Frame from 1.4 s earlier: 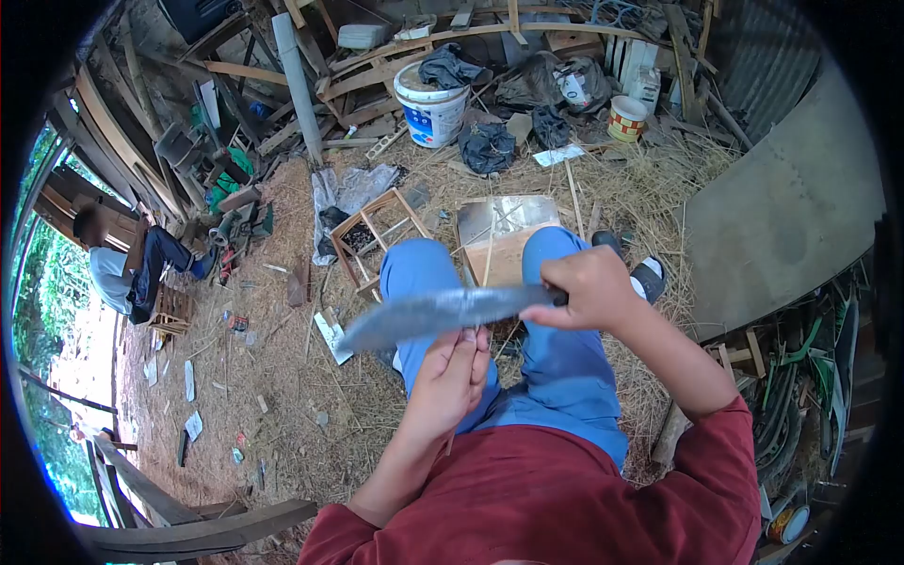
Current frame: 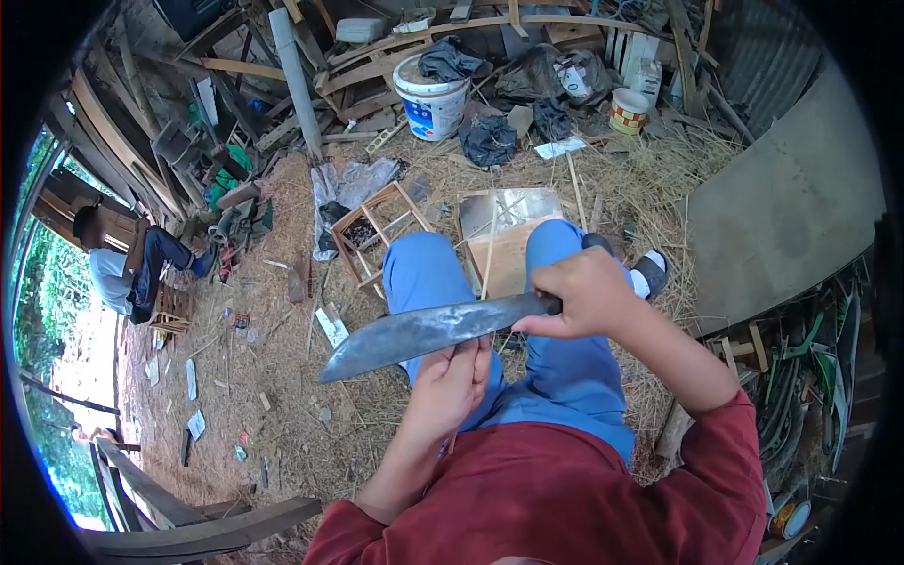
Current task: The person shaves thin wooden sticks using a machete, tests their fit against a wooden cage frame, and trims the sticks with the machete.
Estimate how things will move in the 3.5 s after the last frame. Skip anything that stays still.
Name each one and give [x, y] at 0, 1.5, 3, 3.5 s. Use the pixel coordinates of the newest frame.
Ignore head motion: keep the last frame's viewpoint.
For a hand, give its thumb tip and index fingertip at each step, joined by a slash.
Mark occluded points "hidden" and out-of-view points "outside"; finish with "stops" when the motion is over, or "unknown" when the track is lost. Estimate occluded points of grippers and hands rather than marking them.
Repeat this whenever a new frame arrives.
machete with black handle: [449, 326] [458, 277] [448, 244] [484, 181]
thin wooden stick: [477, 328] [476, 319] [471, 318] [462, 317]
left hand: [473, 325]/[487, 340] [471, 324]/[483, 340] [467, 320]/[477, 336] [455, 325]/[466, 341]
right hand: [521, 328]/[558, 297] [535, 283]/[571, 268] [514, 276]/[550, 262] [532, 230]/[561, 228]

